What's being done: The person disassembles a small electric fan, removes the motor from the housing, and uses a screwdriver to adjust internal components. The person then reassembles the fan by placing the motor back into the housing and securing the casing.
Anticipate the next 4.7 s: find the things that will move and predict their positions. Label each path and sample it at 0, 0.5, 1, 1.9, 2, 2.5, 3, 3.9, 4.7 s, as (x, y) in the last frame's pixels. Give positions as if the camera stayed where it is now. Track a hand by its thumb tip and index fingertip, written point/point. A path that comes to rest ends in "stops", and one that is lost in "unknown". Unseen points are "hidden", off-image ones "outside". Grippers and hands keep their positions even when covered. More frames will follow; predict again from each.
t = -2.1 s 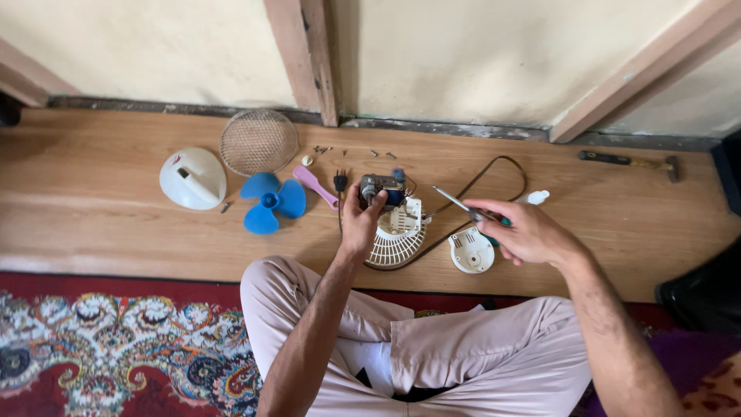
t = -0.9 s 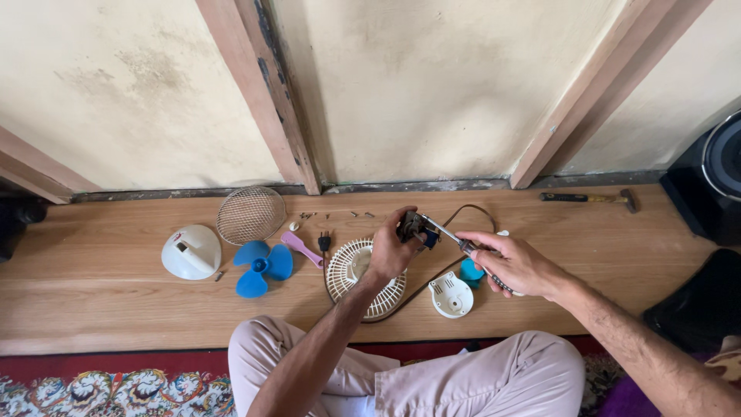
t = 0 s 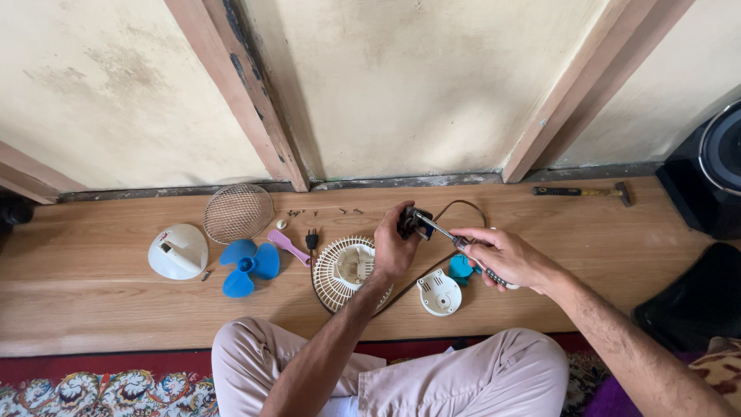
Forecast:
small metal fan motor: (413, 222) (412, 226) (411, 227) (412, 231) (412, 231) (405, 238) (396, 241) (377, 243) (365, 258)
screwdriver: (461, 243) (464, 251) (458, 253) (436, 243) (435, 242) (440, 254) (439, 244) (413, 243) (401, 240)
blue coil cover strip: (425, 225) hidden hidden hidden hidden hidden (410, 243) (388, 241) (373, 258)
left hand: (423, 231)/(411, 202) (419, 232)/(408, 205) (419, 233)/(407, 208) (414, 240)/(410, 210) (414, 240)/(410, 210) (412, 250)/(406, 220) (400, 251)/(388, 226) (377, 253)/(365, 228) (369, 262)/(365, 242)
right hand: (468, 248)/(453, 234) (470, 242)/(448, 242) (461, 258)/(447, 243) (451, 270)/(442, 240) (451, 270)/(443, 241) (448, 274)/(438, 242) (420, 252)/(429, 253) (395, 244)/(398, 233) (381, 254)/(390, 234)

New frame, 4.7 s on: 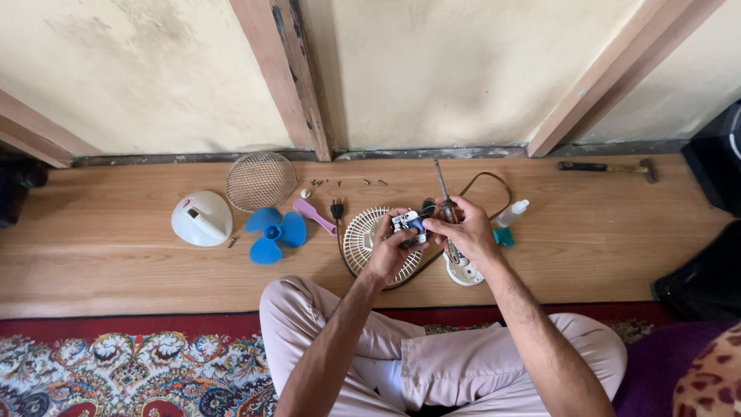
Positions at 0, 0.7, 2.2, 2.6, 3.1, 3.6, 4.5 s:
screwdriver: (448, 208) (442, 203) (452, 212) (453, 214) (465, 214) (498, 213) (484, 216)
blue coil cover strip: (417, 227) (443, 156) (459, 154) (465, 140) (470, 143) (482, 149) (486, 152)
left hand: (411, 231)/(406, 211) (408, 227)/(409, 216) (422, 239)/(409, 213) (426, 240)/(409, 214) (422, 239)/(406, 215) (411, 239)/(393, 212) (398, 230)/(393, 214)
right hand: (429, 222)/(435, 203) (429, 219)/(428, 198) (441, 229)/(439, 199) (442, 229)/(442, 199) (455, 227)/(456, 202) (484, 219)/(494, 202) (470, 226)/(481, 209)

